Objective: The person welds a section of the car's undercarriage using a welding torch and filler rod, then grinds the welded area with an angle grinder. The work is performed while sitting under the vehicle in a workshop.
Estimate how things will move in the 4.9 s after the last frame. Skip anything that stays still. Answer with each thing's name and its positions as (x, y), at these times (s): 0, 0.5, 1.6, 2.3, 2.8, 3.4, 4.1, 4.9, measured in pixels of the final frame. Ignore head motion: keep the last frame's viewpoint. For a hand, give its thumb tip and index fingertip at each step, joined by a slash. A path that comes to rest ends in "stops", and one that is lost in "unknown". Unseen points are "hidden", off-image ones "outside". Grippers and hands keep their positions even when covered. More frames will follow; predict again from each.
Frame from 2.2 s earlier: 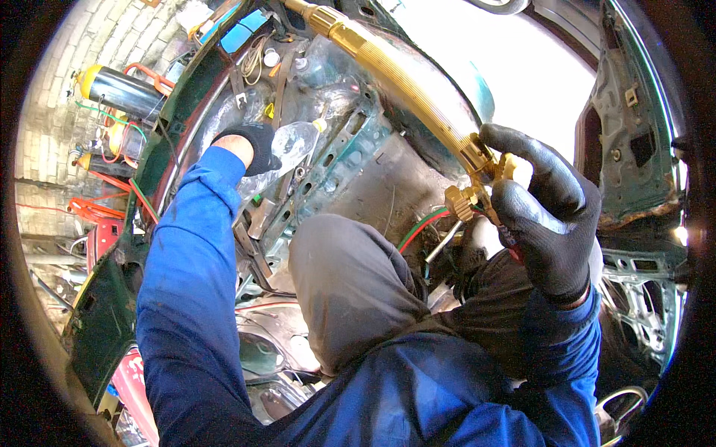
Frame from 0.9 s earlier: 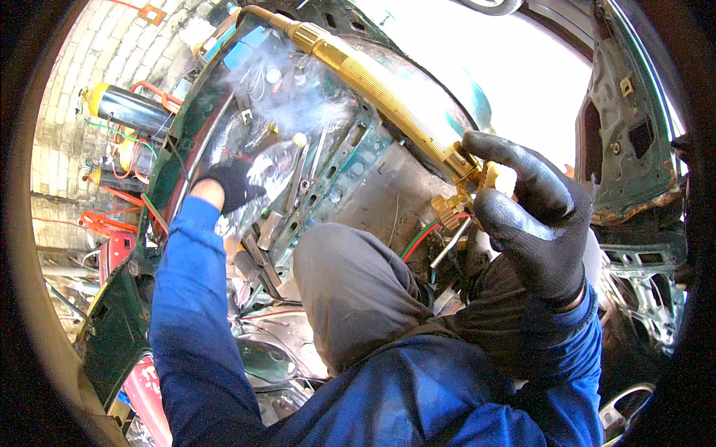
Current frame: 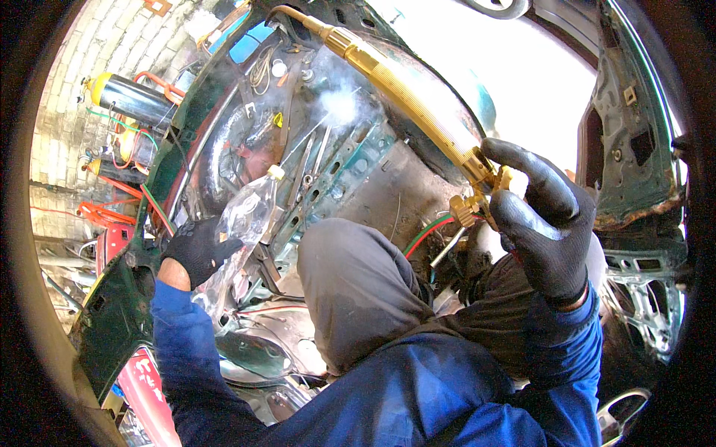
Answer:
brass welding torch: (399, 92) (400, 100) (428, 123) (423, 104) (323, 159) (156, 199) (152, 267) (190, 253)
clear plastic bottle with yellow cap: (238, 229) (255, 231) (276, 288) (264, 357) (289, 382) (296, 378) stops
left hand: (238, 245)/(222, 230) (256, 241)/(240, 227) (299, 296)/(291, 285) (271, 357)/(267, 358) (302, 366)/(303, 368) (267, 321)/(270, 305) (164, 344)/(164, 326) (193, 287)/(188, 287)
right hand: (490, 197)/(486, 147) (488, 195)/(486, 147) (505, 245)/(502, 174) (488, 196)/(489, 166) (401, 219)/(384, 176) (167, 238)/(160, 206) (182, 350)/(157, 303) (360, 161)/(360, 126)

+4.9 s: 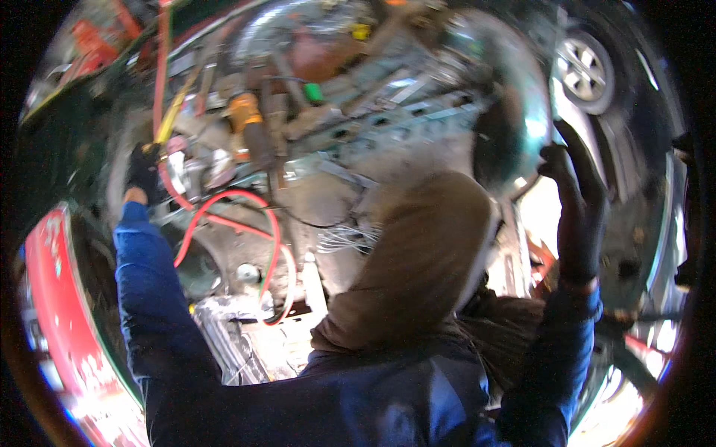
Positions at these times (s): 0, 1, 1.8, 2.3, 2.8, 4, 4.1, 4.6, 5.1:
brass welding torch: (174, 108) (226, 86) (249, 82) stops
small wooden-handled hammer: hidden (471, 242) (489, 217) (478, 96) (474, 80) (481, 77) (480, 74) (479, 85) hidden
left hand: (159, 150)/(151, 148) (148, 149)/(145, 138) (365, 107)/(356, 82) (364, 111)/(361, 88) (364, 111)/(362, 87) (361, 112)/(360, 87) (360, 111)/(358, 87) (358, 119)/(355, 93) (361, 112)/(357, 91)
right hand: (557, 154)/(555, 125) (441, 239)/(446, 241) (490, 239)/(494, 234) (527, 110)/(497, 93) (517, 95)/(488, 79) (520, 96)/(493, 74) (522, 95)/(495, 73) (518, 105)/(497, 83) (480, 219)/(486, 204)

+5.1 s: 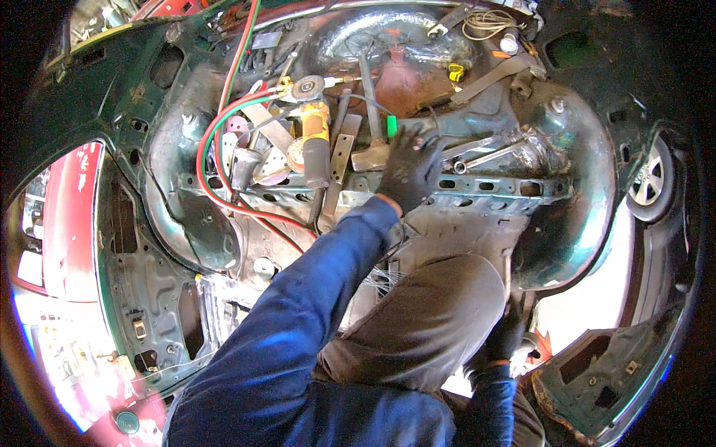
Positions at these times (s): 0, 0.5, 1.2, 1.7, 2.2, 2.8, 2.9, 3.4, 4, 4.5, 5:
yellow and black angle grinder: (315, 130) (321, 129) (302, 132) (529, 168) (672, 251) (672, 286) (672, 290) (665, 301) (631, 245) (518, 190) (512, 173)
steel wrench and flat metal tool: (481, 152) (481, 152) (481, 152) (485, 150) (490, 147) (489, 148) (485, 149) (488, 255) (524, 286) hidden hidden
left hand: (438, 162)/(441, 139) (335, 149)/(311, 136) (290, 155)/(292, 145) (457, 198)/(468, 133) (471, 164)/(480, 130) (449, 169)/(461, 142) (448, 167)/(461, 140) (463, 241)/(474, 226) (561, 261)/(571, 231) (464, 226)/(478, 177) (469, 200)/(470, 167)
right hand: (504, 304)/(516, 291) (463, 317)/(473, 307) (493, 289)/(497, 278) (513, 199)/(520, 166) (683, 253)/(677, 228) unknown

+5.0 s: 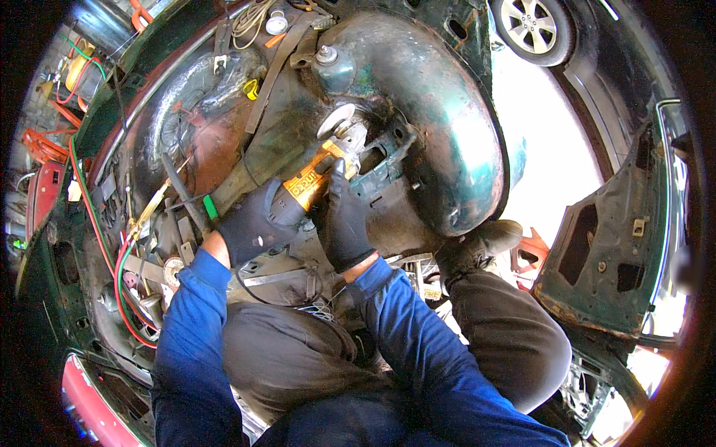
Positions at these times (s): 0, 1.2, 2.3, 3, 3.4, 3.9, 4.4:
yellow and black angle grinder: (308, 183) (299, 147) (294, 137) (295, 141) (298, 143) (297, 143) (296, 137)
left hand: (297, 232)/(283, 196) (265, 180)/(265, 134) (258, 155)/(266, 124) (266, 157)/(274, 132) (269, 157)/(277, 129) (271, 158)/(274, 130) (266, 155)/(272, 129)
right hand: (338, 163)/(319, 163) (338, 134)/(317, 140) (328, 130)/(308, 135) (336, 133)/(314, 138) (338, 137)/(319, 141) (334, 132)/(315, 137) (333, 127)/(316, 136)

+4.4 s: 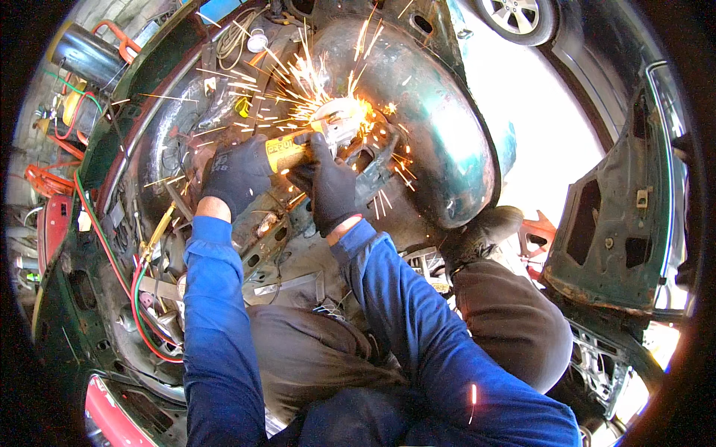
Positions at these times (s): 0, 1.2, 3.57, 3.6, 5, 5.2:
yellow and black angle grinder: (288, 151) (287, 155) (291, 164) stops
left hand: (262, 171)/(264, 146) (265, 169)/(265, 147) (271, 182)/(272, 158) (270, 182)/(270, 159) (278, 188)/(278, 161) (277, 187)/(274, 166)
right hand: (319, 137)/(306, 147) (318, 142)/(306, 154) (318, 159)/(313, 153) (317, 161)/(311, 151) (325, 150)/(314, 164) (321, 149)/(311, 167)

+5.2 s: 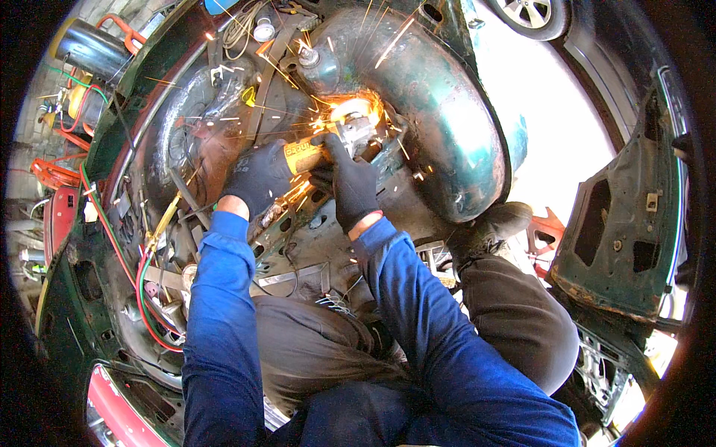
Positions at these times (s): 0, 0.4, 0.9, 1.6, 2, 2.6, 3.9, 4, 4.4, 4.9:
yellow and black angle grinder: (302, 155) (300, 153) (291, 148) (299, 148) (300, 148) (296, 149) (230, 278) (219, 281) (170, 293) (181, 299)
left hand: (284, 177)/(281, 155) (281, 174)/(279, 148) (277, 170)/(275, 142) (277, 169)/(276, 140) (280, 165)/(276, 144) (278, 165)/(273, 146) (257, 318)/(234, 302) (248, 315)/(230, 305) (209, 320)/(202, 312) (205, 324)/(208, 312)
right hand: (329, 138)/(319, 156) (329, 136)/(322, 148) (327, 133)/(319, 143) (328, 133)/(320, 140) (330, 135)/(319, 140) (327, 134)/(312, 149) (315, 305)/(308, 255) (380, 307)/(372, 257) (478, 276)/(479, 252) (473, 273)/(477, 251)

